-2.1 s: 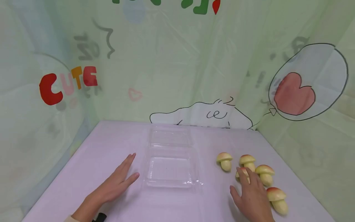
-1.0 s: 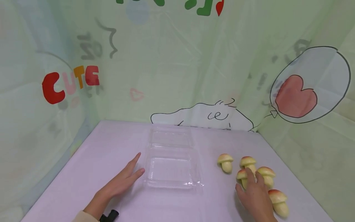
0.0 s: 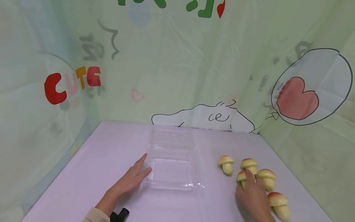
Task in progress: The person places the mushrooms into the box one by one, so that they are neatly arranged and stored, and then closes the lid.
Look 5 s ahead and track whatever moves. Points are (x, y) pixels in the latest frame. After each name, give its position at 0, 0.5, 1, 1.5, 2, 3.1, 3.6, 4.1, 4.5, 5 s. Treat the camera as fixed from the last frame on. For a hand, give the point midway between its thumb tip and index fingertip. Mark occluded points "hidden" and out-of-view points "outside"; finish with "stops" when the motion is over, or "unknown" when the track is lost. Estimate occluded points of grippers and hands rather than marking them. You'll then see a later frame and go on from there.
cream mushroom with red-tipped cap: (243, 179) (244, 179) (243, 178) (242, 173) (234, 169) (219, 163) (213, 161) (207, 159) (201, 158) (197, 156)
right hand: (251, 176) (254, 177) (253, 176) (252, 173) (244, 168) (228, 162) (222, 161) (217, 159) (211, 157) (207, 155)

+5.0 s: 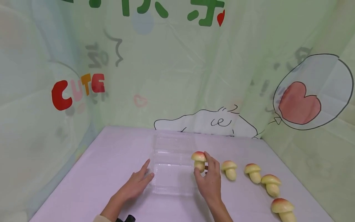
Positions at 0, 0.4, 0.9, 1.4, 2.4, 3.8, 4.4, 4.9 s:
cream mushroom with red-tipped cap: (199, 160) (198, 159) (190, 158) (184, 157) (173, 156) (162, 162) (162, 164) (162, 164)
right hand: (209, 160) (208, 159) (200, 157) (193, 156) (182, 156) (170, 160) (170, 163) (171, 163)

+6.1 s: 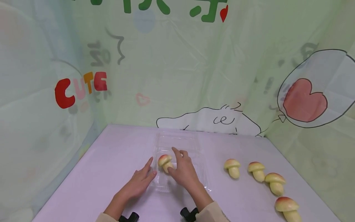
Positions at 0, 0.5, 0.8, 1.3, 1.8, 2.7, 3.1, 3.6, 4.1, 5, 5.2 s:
right hand: (179, 158) (186, 153) (191, 149) (198, 149) (205, 151) (221, 154) (226, 157) (234, 160) (238, 163) (243, 165) (243, 165)

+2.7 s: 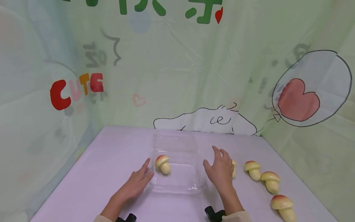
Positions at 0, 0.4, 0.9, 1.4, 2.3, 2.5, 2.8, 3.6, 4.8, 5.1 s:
cream mushroom with pink-tipped cap: (232, 168) (232, 168) (232, 168) (232, 168) (228, 166) (228, 165) (228, 164) (222, 158) (212, 152) (209, 151)
right hand: (218, 154) (223, 156) (230, 159) (235, 162) (239, 164) (239, 164) (239, 163) (232, 156) (222, 150) (219, 150)

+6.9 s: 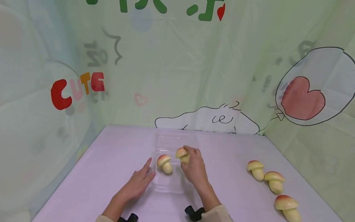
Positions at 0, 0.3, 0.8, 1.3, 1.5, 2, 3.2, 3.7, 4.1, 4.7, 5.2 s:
cream mushroom with pink-tipped cap: (183, 155) (182, 157) (179, 161) stops
right hand: (192, 154) (191, 156) (188, 160) (187, 161) (187, 162) (186, 162) (188, 160) (192, 155) (197, 151) (204, 148) (209, 147)

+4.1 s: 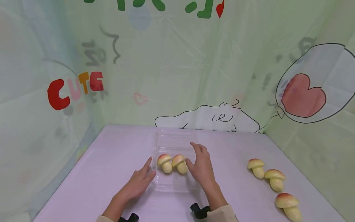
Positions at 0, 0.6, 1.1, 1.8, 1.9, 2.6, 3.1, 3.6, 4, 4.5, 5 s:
right hand: (197, 150) (204, 147) (209, 146) (216, 147) (217, 147) (224, 148) (230, 149) (237, 151) (241, 153) (247, 155) (250, 156)

